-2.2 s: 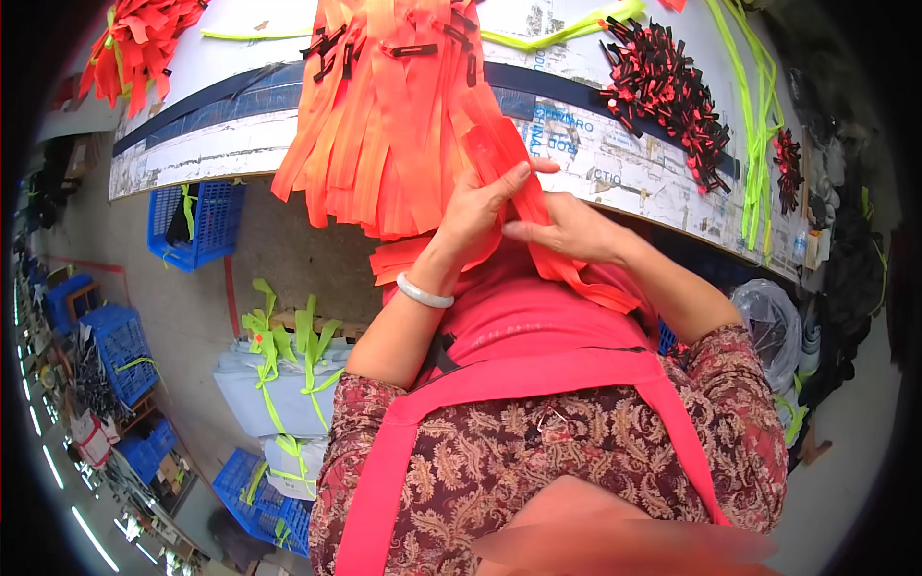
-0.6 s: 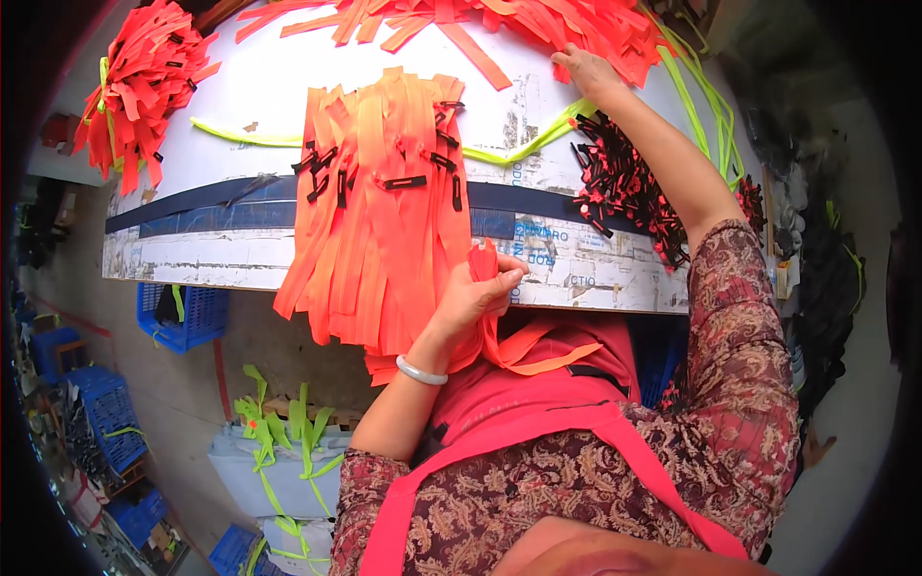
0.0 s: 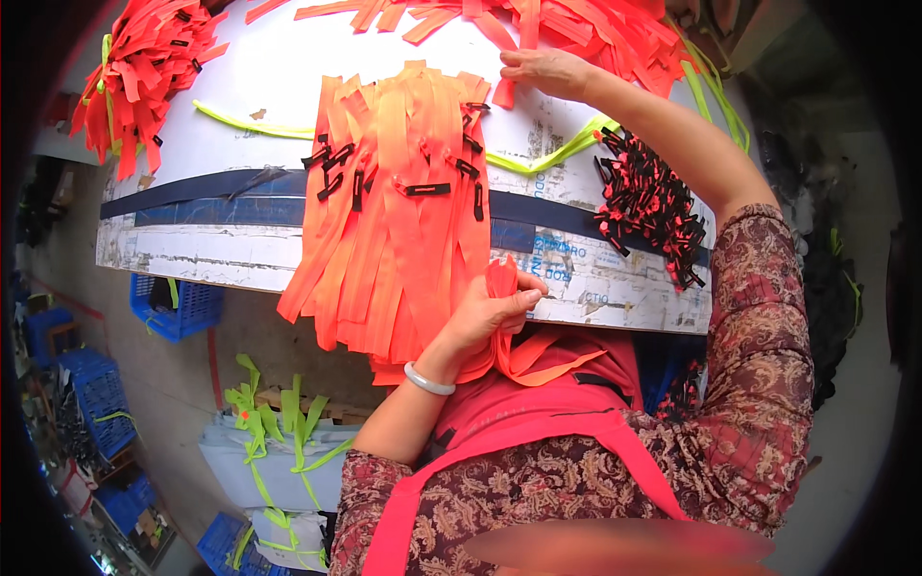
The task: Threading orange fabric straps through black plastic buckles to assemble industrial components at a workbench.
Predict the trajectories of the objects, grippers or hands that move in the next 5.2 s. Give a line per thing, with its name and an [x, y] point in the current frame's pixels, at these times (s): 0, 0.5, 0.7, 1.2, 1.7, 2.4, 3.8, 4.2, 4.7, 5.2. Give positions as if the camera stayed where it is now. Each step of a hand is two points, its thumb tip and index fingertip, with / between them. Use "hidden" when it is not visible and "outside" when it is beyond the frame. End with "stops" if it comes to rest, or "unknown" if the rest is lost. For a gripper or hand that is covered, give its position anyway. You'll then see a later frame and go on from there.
bundle of orange fabric straps: [501, 305] [501, 305] [507, 305] [508, 305] [499, 303] [455, 333] [475, 352] [318, 384] [405, 381] [454, 388]
bunch of loose orange straps: hidden hidden hidden hidden [501, 14] [691, 407] hidden hidden hidden hidden
left hand: [537, 293]/[542, 293] [535, 295]/[542, 295] [539, 297]/[546, 295] [540, 301]/[548, 302] [534, 293]/[542, 291] [464, 282]/[488, 288] [552, 353]/[553, 325] [162, 369]/[217, 383] [447, 377]/[451, 379] [492, 377]/[486, 366]
right hand: [520, 75]/[506, 71] [518, 50]/[513, 45] [463, 23]/[460, 12] [391, 10]/[389, 19] outside [737, 367]/[723, 335] [462, 382]/[440, 333] [436, 412]/[421, 401] [474, 364]/[461, 357] [509, 374]/[503, 362]

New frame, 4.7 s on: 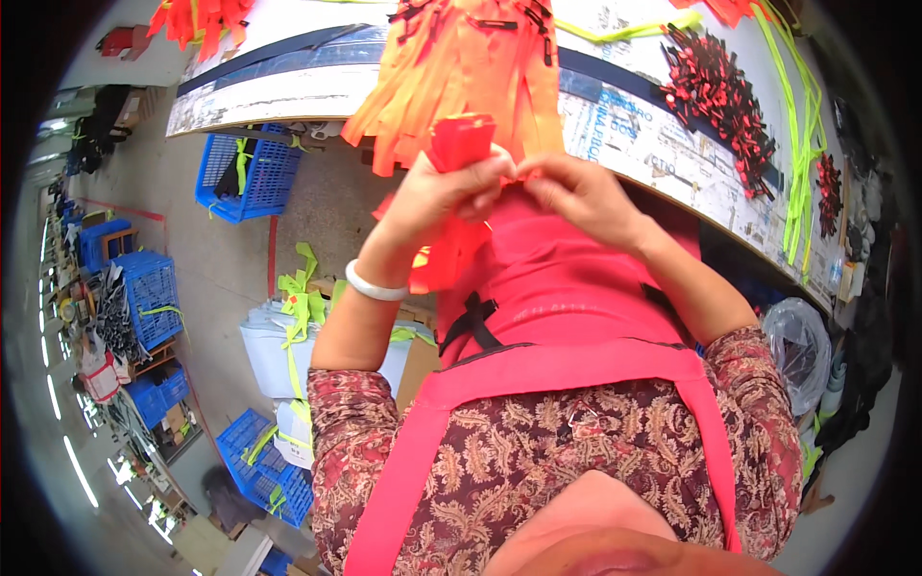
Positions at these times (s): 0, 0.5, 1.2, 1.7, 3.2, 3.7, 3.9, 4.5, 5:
bundle of orange fabric straps: [458, 180] [509, 196] [503, 191] [535, 223] [531, 191] stops
left hand: [502, 160]/[507, 170] [552, 193]/[547, 188] [534, 183]/[532, 180] [551, 206]/[551, 205] [567, 196]/[564, 195] [568, 203]/[566, 196] [564, 205]/[562, 201] stops
right hand: [535, 190]/[522, 182] [571, 192]/[565, 172] [570, 189]/[567, 193] [565, 205]/[564, 218] [648, 101]/[666, 93] [719, 83]/[705, 81] [742, 77]/[714, 69] [758, 72]/[735, 73] [741, 73]/[724, 69]

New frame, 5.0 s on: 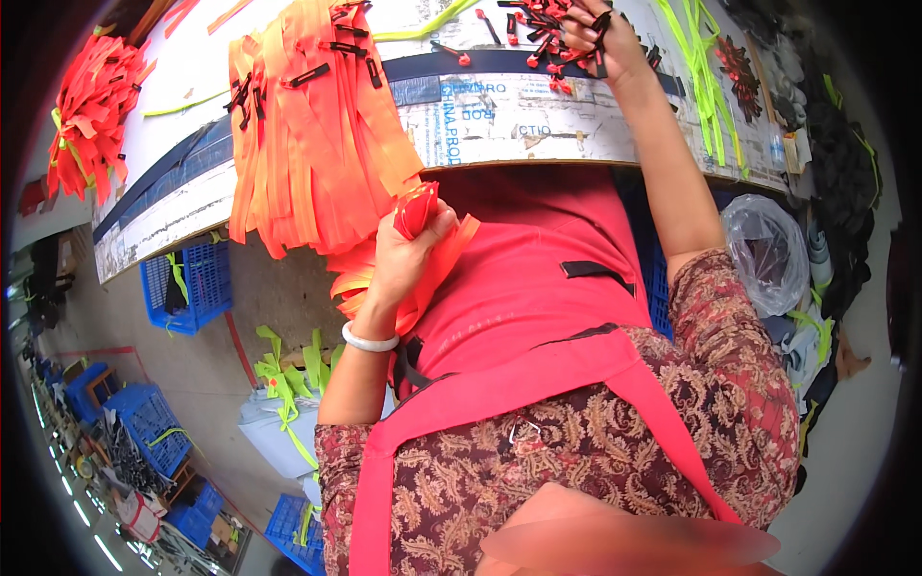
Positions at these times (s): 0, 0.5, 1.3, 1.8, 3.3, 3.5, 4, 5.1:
handful of black buckles: [595, 35] [560, 78] [607, 67] [498, 168] [515, 187] [519, 202] [475, 214] [490, 207]
single orange fabric strap: [455, 245] [465, 247] [450, 236] [447, 241] [435, 238] [434, 238] [433, 237] hidden
left hand: [451, 216]/[450, 219] [464, 222]/[460, 224] [440, 208]/[442, 210] [445, 200]/[446, 199] [437, 219]/[440, 207] [437, 219]/[440, 208] [440, 223]/[438, 203] [442, 221]/[447, 208]
right hand: outside [542, 78]/[552, 61] [594, 25]/[586, 31] [466, 189]/[477, 188] [499, 142]/[493, 196] [478, 180]/[479, 204] [437, 214]/[449, 220] [453, 211]/[450, 199]

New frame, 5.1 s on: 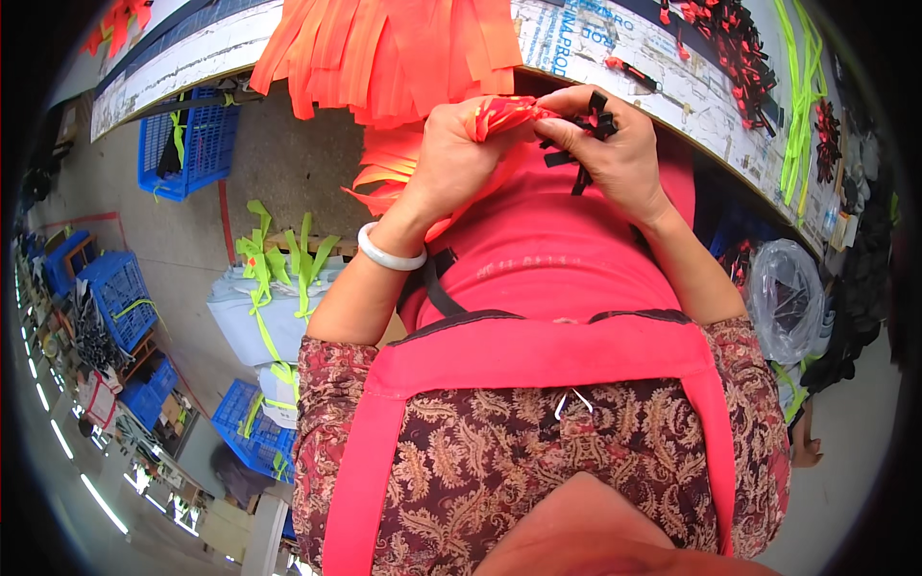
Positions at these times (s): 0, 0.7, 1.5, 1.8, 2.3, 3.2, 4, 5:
bundle of orange fabric straps: [493, 121] [492, 119] [485, 116] [457, 115] [443, 105] [429, 112] [428, 121] [457, 123]
handful of black buckles: [589, 135] [578, 147] [574, 140] [574, 194] [588, 114] [571, 140] [570, 144] [558, 147]
black buckle with orange tip: hidden hidden hidden [518, 134] [501, 155] [488, 166] [505, 173] [516, 158]
single orange fabric strap: hidden hidden hidden hidden [516, 112] [491, 160] [484, 175] [481, 176]
left hand: [526, 129]/[535, 117] [520, 129]/[526, 121] [519, 123]/[526, 113] [501, 116]/[506, 101] [495, 112]/[501, 97] [481, 119]/[485, 107] [485, 134]/[490, 121] [497, 136]/[503, 122]
right hand: [547, 123]/[544, 109] [550, 132]/[538, 105] [536, 131]/[526, 104] [560, 167]/[528, 140] [541, 87]/[531, 82] [519, 140]/[519, 137] [520, 152]/[525, 152] [508, 143]/[511, 119]

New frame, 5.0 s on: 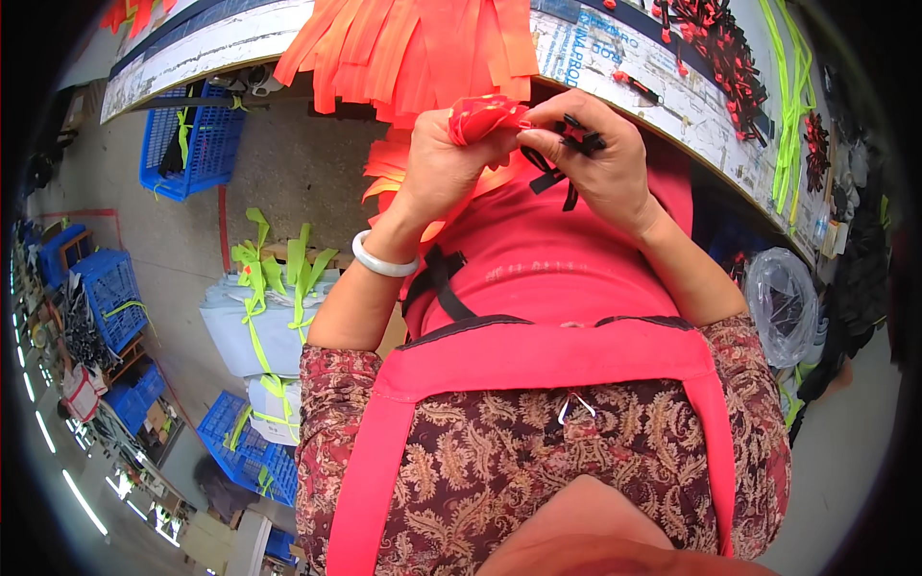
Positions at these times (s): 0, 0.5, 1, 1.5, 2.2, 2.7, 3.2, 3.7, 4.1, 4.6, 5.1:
bundle of orange fabric straps: [478, 122] [480, 133] [488, 137] [486, 125] [477, 133] [456, 119] [458, 128] [474, 131] [489, 138] stops
handful of black buckles: [573, 147] [574, 162] [568, 167] [576, 150] [585, 154] [575, 166] [580, 156] [580, 152] [571, 168] [569, 165] [575, 173]
black buckle with orange tip: [533, 157] [529, 172] [529, 175] [534, 163] [529, 167] [508, 157] [516, 168] [524, 171] [534, 180] [537, 176] [537, 186]
single orange fabric strap: [500, 173] [501, 180] [502, 184] [506, 175] [499, 173] [521, 155] [500, 180] [502, 183] [505, 185] stops
left hand: [516, 137]/[522, 124] [520, 149]/[527, 136] [520, 147]/[528, 140] [527, 137]/[530, 122] [522, 138]/[528, 127] [503, 119]/[506, 103] [511, 130]/[515, 120] [517, 142]/[519, 129] [520, 155]/[528, 143] [520, 154]/[531, 144] [530, 156]/[535, 141]
right hand: [528, 142]/[531, 119] [526, 155]/[534, 134] [524, 158]/[531, 137] [533, 144]/[536, 125] [542, 143]/[547, 129] [531, 156]/[535, 153] [536, 144]/[539, 146] [534, 140]/[537, 137] [528, 160]/[535, 137] [532, 155]/[539, 133] [535, 161]/[541, 139]

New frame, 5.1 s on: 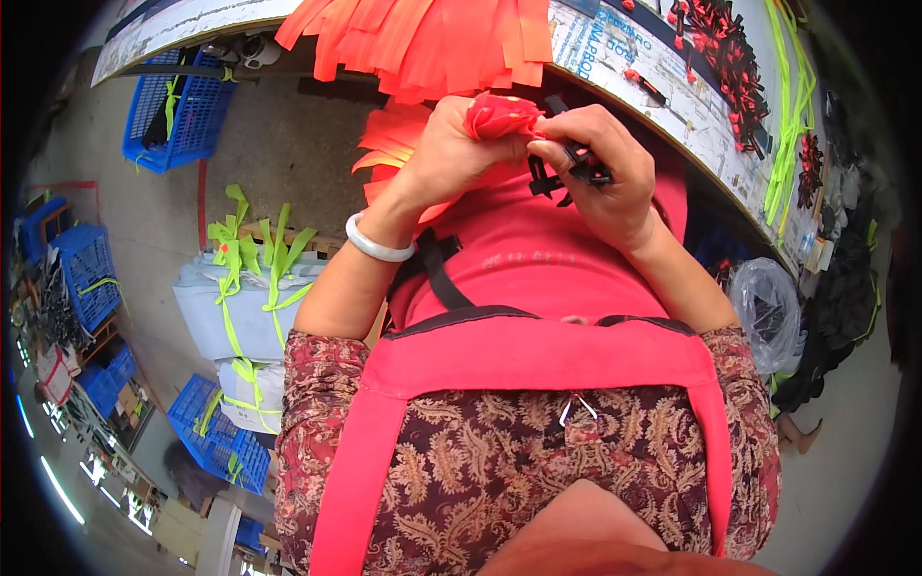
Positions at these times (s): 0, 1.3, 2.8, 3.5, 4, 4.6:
bundle of orange fabric straps: [496, 120] [502, 126] [503, 113] [380, 83] [416, 89] [434, 125]
handful of black buckles: [581, 163] [582, 161] [591, 140] [575, 102] [573, 109] [564, 151]
black buckle with orange tip: [539, 173] [541, 171] [542, 160] [505, 128] hidden hidden
single orange fabric strap: [510, 170] [512, 168] [517, 157] [521, 83] hidden hidden
left hand: [533, 142]/[539, 126] [535, 145]/[540, 138] [539, 128]/[541, 119] [426, 44]/[432, 41] [460, 65]/[471, 62] [447, 34]/[463, 45]
right hand: [540, 146]/[550, 124] [538, 148]/[550, 128] [549, 126]/[559, 109] [519, 92]/[527, 103] [532, 113]/[523, 90] [541, 156]/[544, 153]

